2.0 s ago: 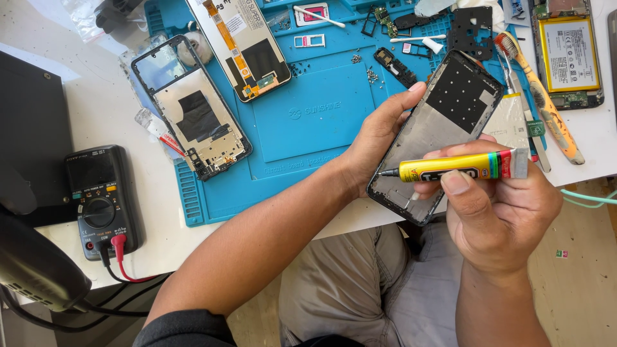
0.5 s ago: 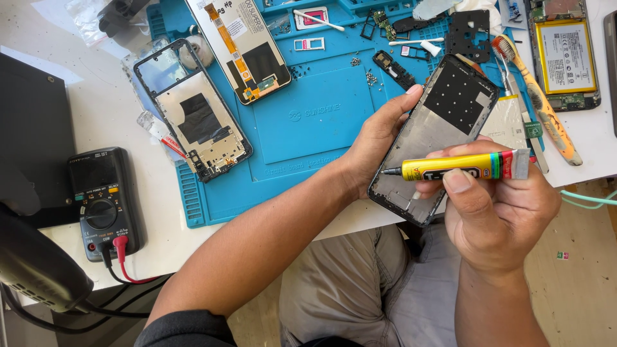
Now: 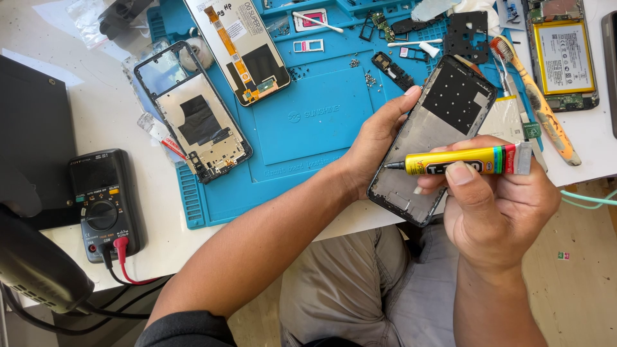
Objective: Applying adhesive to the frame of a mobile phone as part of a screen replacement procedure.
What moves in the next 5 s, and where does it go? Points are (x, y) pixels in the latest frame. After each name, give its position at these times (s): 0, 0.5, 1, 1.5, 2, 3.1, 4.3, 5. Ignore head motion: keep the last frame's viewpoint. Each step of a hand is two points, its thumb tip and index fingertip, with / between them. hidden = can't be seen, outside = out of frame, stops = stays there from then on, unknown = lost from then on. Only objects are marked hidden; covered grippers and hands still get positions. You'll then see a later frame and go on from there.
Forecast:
yellow glue tube: (461, 162) (467, 157) (472, 153) (475, 148) (478, 145) (485, 139) (489, 133) (519, 129)
left hand: (420, 89)/(448, 153) (421, 89)/(452, 152) (415, 84)/(450, 150) (415, 88)/(447, 141) (416, 89)/(449, 135) (415, 90)/(451, 128) (415, 89)/(452, 119) (415, 89)/(453, 117)
right hand: (458, 165)/(459, 148) (462, 160)/(464, 143) (466, 155)/(469, 143) (468, 150)/(473, 138) (472, 145)/(473, 134) (480, 139)/(485, 131) (484, 133)/(486, 124) (508, 135)/(521, 115)

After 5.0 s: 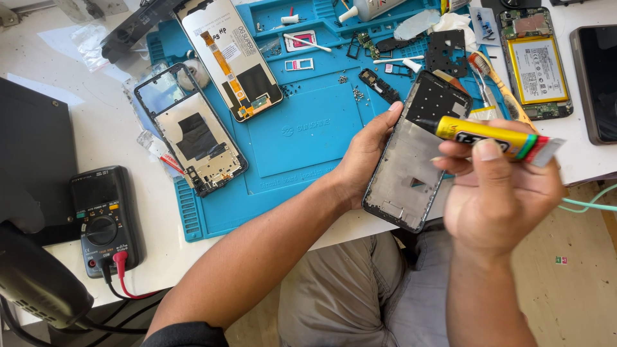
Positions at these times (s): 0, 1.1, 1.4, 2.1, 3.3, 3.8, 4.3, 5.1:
black and silver phone frame: (417, 151) (415, 163) stops
yellow glue tube: (492, 138) (471, 140) (474, 139) (470, 135) (481, 130) (485, 127) (487, 125) (493, 119)
left hand: (398, 102)/(435, 127) (407, 107)/(438, 133) (408, 107)/(438, 132) (401, 108)/(440, 139) (408, 110)/(456, 133) (409, 111)/(453, 134) (408, 112)/(449, 138) (410, 110)/(452, 143)
right hand: (482, 143)/(494, 124) (464, 141)/(476, 128) (464, 138)/(477, 128) (466, 136)/(472, 125) (477, 131)/(482, 119) (483, 126)/(484, 120) (484, 126)/(483, 114) (489, 116)/(490, 110)

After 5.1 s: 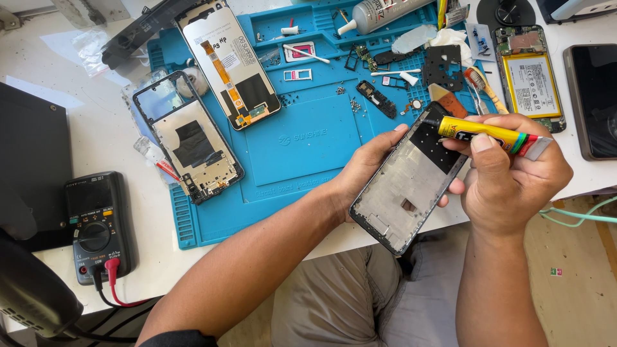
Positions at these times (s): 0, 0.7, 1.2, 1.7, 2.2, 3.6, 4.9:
yellow glue tube: (487, 136) (493, 132) (497, 129) (500, 128) (502, 127) (503, 132) (506, 135)
left hand: (406, 124)/(447, 157) (408, 125)/(445, 155) (408, 125)/(448, 158) (409, 125)/(456, 153) stops
right hand: (483, 133)/(484, 127) (488, 131)/(489, 123) (494, 129)/(500, 122) (496, 128)/(501, 120) (497, 128)/(505, 121) (497, 135)/(509, 125) (500, 138)/(512, 127)

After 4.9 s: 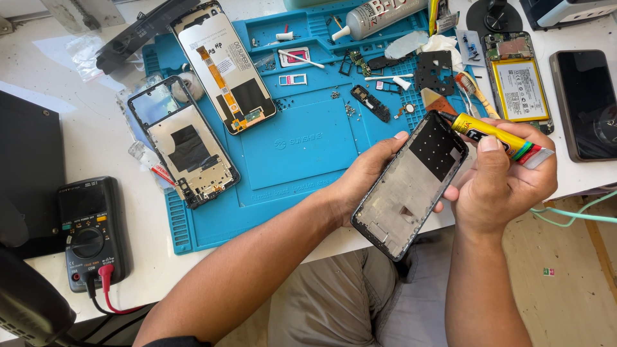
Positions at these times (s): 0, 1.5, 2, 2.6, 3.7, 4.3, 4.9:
yellow glue tube: (497, 139) (506, 143) (503, 143) (504, 146) (538, 160) (529, 176) (526, 176)
right hand: (492, 142)/(502, 131) (500, 149)/(513, 141) (496, 148)/(508, 139) (497, 151)/(510, 141) (533, 165)/(552, 155) (523, 180)/(541, 169) (518, 181)/(536, 169)

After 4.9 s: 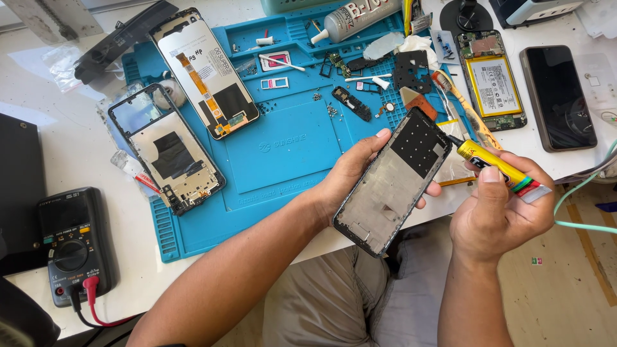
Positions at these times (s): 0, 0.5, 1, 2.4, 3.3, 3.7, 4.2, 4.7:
yellow glue tube: (499, 167) (500, 169) (502, 171) (504, 173) (507, 174) (504, 173) (505, 173) (513, 186)
right hand: (492, 172)/(508, 159) (494, 173)/(509, 161) (495, 174)/(512, 163) (501, 175)/(514, 163) (503, 174)/(518, 162) (499, 175)/(512, 162) (499, 175)/(514, 163) (506, 186)/(522, 174)

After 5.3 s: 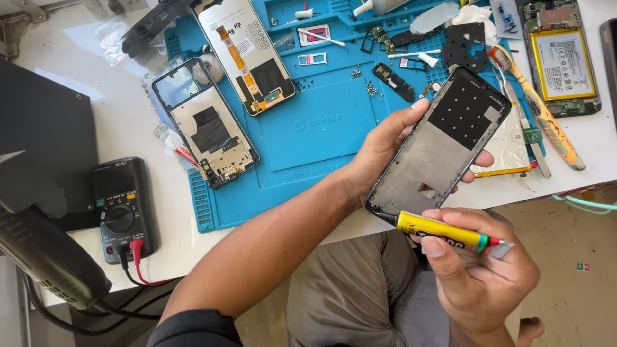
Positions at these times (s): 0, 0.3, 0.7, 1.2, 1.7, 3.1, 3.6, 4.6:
yellow glue tube: (446, 232) (437, 228) (436, 226) (439, 228) (442, 225) (457, 226) (459, 225) (466, 229)
right hand: (431, 237)/(448, 217) (423, 231)/(438, 215) (422, 229)/(438, 213) (426, 232)/(437, 215) (434, 227)/(442, 211) (449, 227)/(452, 214) (452, 227)/(454, 214) (457, 228)/(458, 217)

